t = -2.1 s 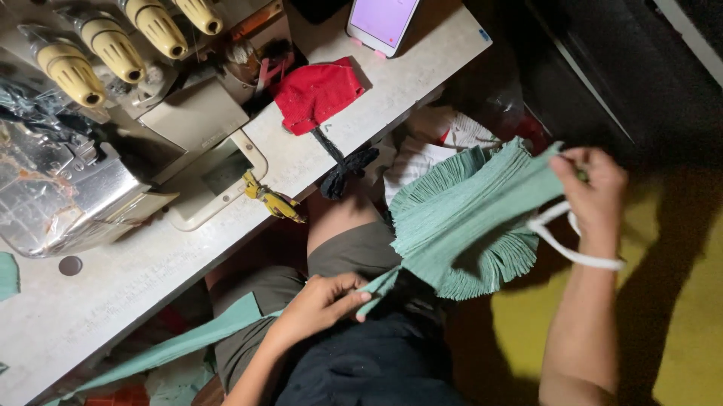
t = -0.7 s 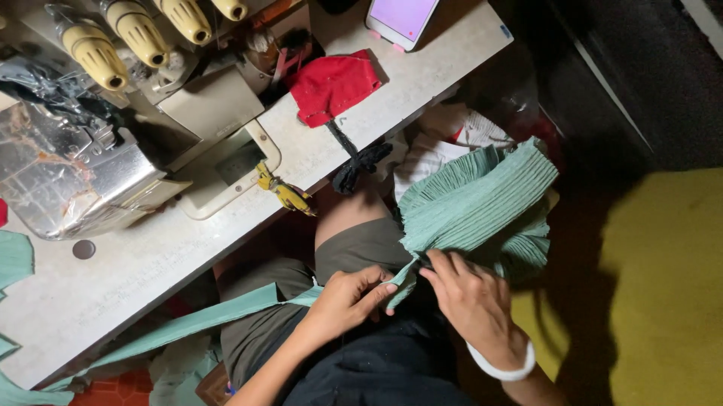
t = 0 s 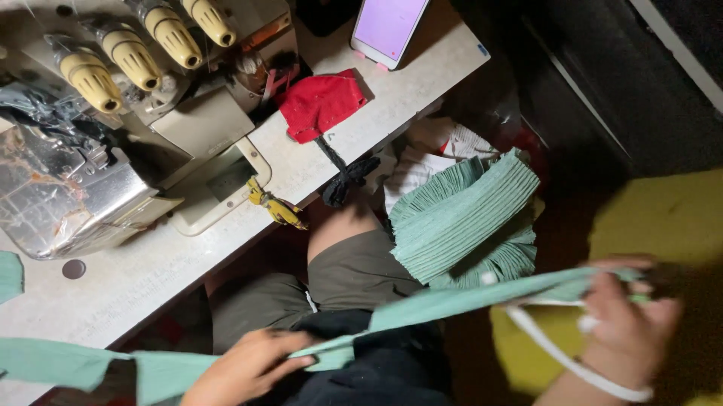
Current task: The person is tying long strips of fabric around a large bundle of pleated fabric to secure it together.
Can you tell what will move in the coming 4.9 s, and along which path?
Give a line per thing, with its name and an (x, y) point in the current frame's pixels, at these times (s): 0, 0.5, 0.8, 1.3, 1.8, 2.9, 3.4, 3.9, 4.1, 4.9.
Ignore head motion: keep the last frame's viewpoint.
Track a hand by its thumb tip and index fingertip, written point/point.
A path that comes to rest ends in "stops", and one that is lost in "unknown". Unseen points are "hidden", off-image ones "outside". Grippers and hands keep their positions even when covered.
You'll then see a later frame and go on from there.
long chain of mint green fabric strips: (333, 352) (251, 316) (264, 297) (262, 295) (262, 300) (245, 337) (256, 296) (205, 309) (202, 309) (236, 321)
green-handled thread snips: (641, 289) (556, 175) (554, 174) (485, 254) (406, 272) (570, 172) (563, 190) (402, 276) (424, 277) (514, 309)
left hand: (315, 362)/(315, 359) (354, 300)/(346, 312) (349, 306)/(341, 313) (358, 299)/(354, 305) (367, 310)/(363, 318) (374, 295)/(377, 301) (369, 285)/(357, 295) (373, 289)/(367, 300) (370, 289)/(363, 301) (361, 350)/(375, 326)
right hand: (601, 274)/(604, 266) (530, 167)/(536, 167) (530, 167)/(535, 165) (467, 259)/(474, 237) (406, 282)/(405, 269) (544, 167)/(545, 166) (527, 185)/(577, 158) (408, 284)/(409, 270) (422, 289)/(427, 270) (481, 316)/(476, 312)

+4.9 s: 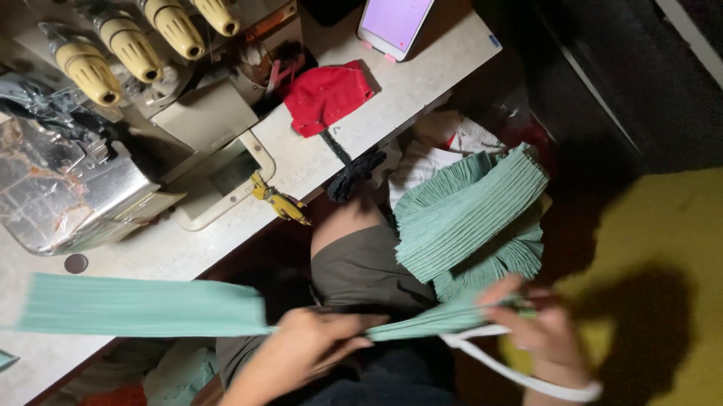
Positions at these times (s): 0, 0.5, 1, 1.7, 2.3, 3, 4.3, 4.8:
long chain of mint green fabric strips: (243, 314) (224, 310) (226, 300) (224, 301) (246, 307) (238, 326) (239, 321) (357, 362)
green-handled thread snips: (524, 304) (591, 181) (567, 163) (424, 277) (443, 316) (558, 167) (446, 316) (643, 227)
left hand: (369, 345)/(383, 320) (340, 320)/(316, 331) (349, 317)/(337, 326) (360, 306)/(349, 319) (393, 347)/(419, 334) (345, 306)/(331, 317) (396, 345)/(420, 330) (346, 357)/(333, 367)
right hand: (490, 311)/(485, 307) (559, 176)/(572, 174) (537, 165)/(541, 159) (430, 289)/(429, 272) (413, 345)/(408, 323) (532, 167)/(544, 161) (426, 337)/(415, 304) (619, 222)/(622, 220)

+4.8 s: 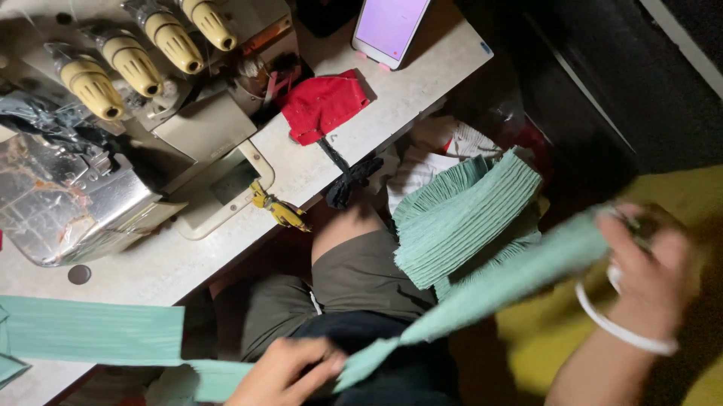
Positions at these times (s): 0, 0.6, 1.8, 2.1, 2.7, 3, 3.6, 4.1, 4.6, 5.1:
long chain of mint green fabric strips: (356, 367) (241, 317) (229, 321) (348, 400) (240, 314) (232, 321) (240, 290) (278, 327) (246, 313) (251, 315)
green-handled thread snips: (635, 227) (551, 172) (497, 310) (518, 261) (555, 175) (560, 197) (420, 281) (604, 284) (558, 173) (501, 255)
left hand: (344, 361)/(331, 372) (360, 298)/(342, 309) (385, 351)/(401, 329) outside/(312, 398) (353, 311)/(334, 323) (362, 305)/(343, 320) (372, 315)/(355, 326) (365, 343)/(382, 330) (376, 301)/(363, 317) (380, 291)/(374, 305)
right hand: (612, 222)/(614, 220) (526, 167)/(543, 161) (466, 323)/(461, 310) (695, 319)/(691, 335) (524, 171)/(533, 171) (525, 195)/(561, 169) (416, 291)/(416, 272) (580, 280)/(591, 273) (529, 167)/(541, 172) (475, 252)/(491, 234)

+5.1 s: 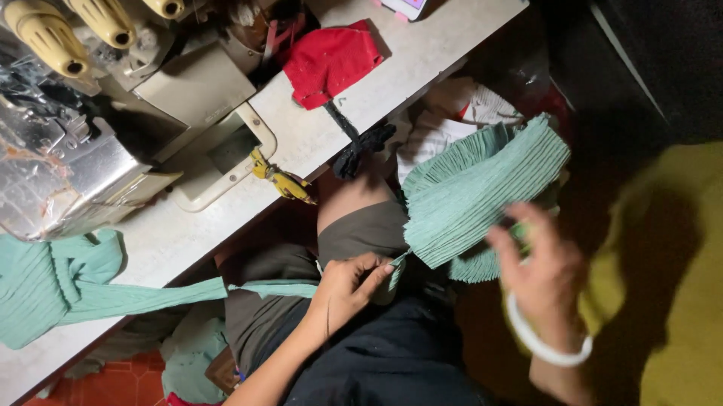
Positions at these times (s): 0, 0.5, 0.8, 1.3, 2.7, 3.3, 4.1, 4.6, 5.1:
long chain of mint green fabric strips: (254, 289) (262, 280) (274, 290) (270, 307) (240, 287) (264, 283) (251, 301) (241, 303) (221, 303)
green-handled thread snips: (520, 235) (423, 258) (468, 289) (640, 181) (446, 270) (466, 295) (590, 138) (594, 135) (429, 264)
left hand: (388, 267)/(381, 281) (390, 272)/(382, 287) (409, 318)/(423, 298) (377, 319)/(366, 328) (381, 278)/(391, 277) (417, 326)/(435, 303) (372, 285)/(359, 294) (369, 281)/(374, 284) (383, 280)/(380, 287)
right hand: (491, 230)/(511, 211) (424, 266)/(427, 251) (435, 298)/(433, 295) (609, 168)/(621, 165) (441, 275)/(449, 258) (433, 305)/(435, 301) (555, 132)/(574, 146) (558, 130)/(582, 123) (436, 272)/(436, 256)

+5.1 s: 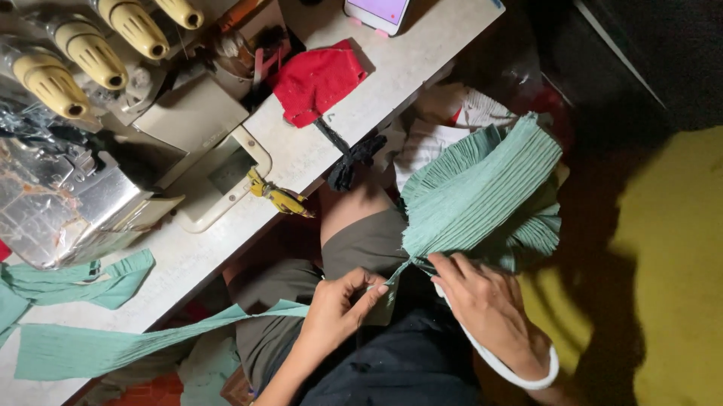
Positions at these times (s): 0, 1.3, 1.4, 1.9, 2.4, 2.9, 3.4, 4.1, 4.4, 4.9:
long chain of mint green fabric strips: (226, 317) (250, 308) (257, 302) (254, 308) (260, 314) (358, 364) (241, 341) (269, 296) stops
green-handled thread snips: (427, 267) (578, 133) (582, 133) (424, 273) (454, 301) outside (598, 139) (482, 207) (517, 167) (517, 184)
left hand: (382, 286)/(380, 293) (377, 283)/(358, 296) (379, 283)/(363, 297) (385, 283)/(382, 293) (401, 309)/(419, 296) (347, 368)/(353, 360) (355, 302)/(351, 313) (432, 251)/(406, 209) (473, 219)/(451, 208) (463, 236)/(447, 212)
right hand: (434, 275)/(433, 259) (541, 132)/(558, 137) (547, 128)/(562, 133) (431, 286)/(430, 266) (422, 333)/(414, 269) (679, 208)/(709, 203) (560, 138)/(569, 137) (459, 194)/(483, 171) (493, 159)/(510, 144) (491, 172)/(504, 153)

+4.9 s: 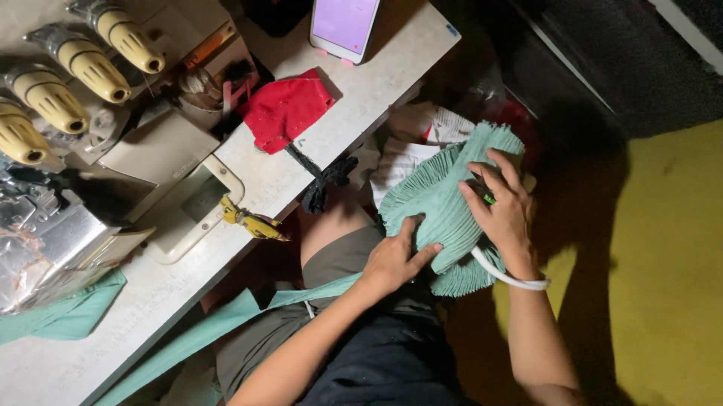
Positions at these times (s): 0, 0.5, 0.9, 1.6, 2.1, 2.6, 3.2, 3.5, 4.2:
bundle of pleated mint green fabric: (454, 205) (468, 198) (472, 197) (471, 197) (469, 202) (467, 198) (462, 204) stops
green-handled thread snips: (485, 194) (618, 310) (454, 275) (506, 302) (549, 193) (528, 143) (530, 191) (484, 211) (471, 198)
left hand: (438, 246)/(422, 224) (429, 245)/(422, 221) (429, 239)/(421, 218) (429, 242)/(420, 224) (440, 244)/(419, 235) (440, 244)/(418, 238) (445, 258)/(416, 224) (447, 257)/(417, 215) (447, 254)/(419, 219)
right hand: (460, 183)/(470, 165) (583, 316)/(591, 273) (428, 275)/(458, 271) (484, 310)/(484, 294) (527, 175)/(542, 163) (502, 142)/(512, 143) (504, 178)/(520, 173) (463, 207)/(478, 191) (451, 188)/(474, 173)

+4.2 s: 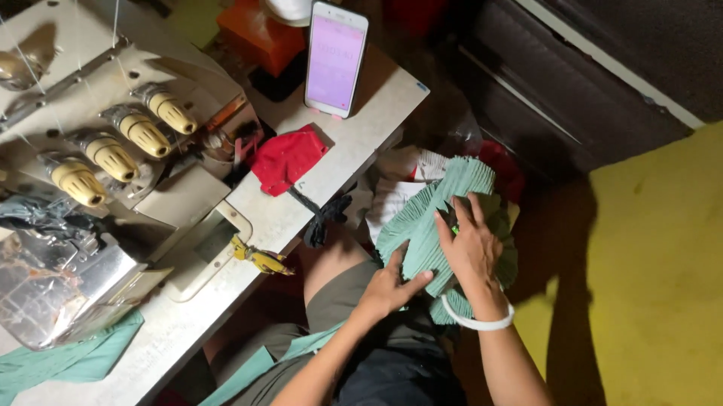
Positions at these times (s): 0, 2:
long chain of mint green fabric strips: (258, 364) (433, 376)
left hand: (435, 271)/(409, 245) (356, 398)/outside
right hand: (434, 214)/(453, 200) (663, 266)/(656, 259)

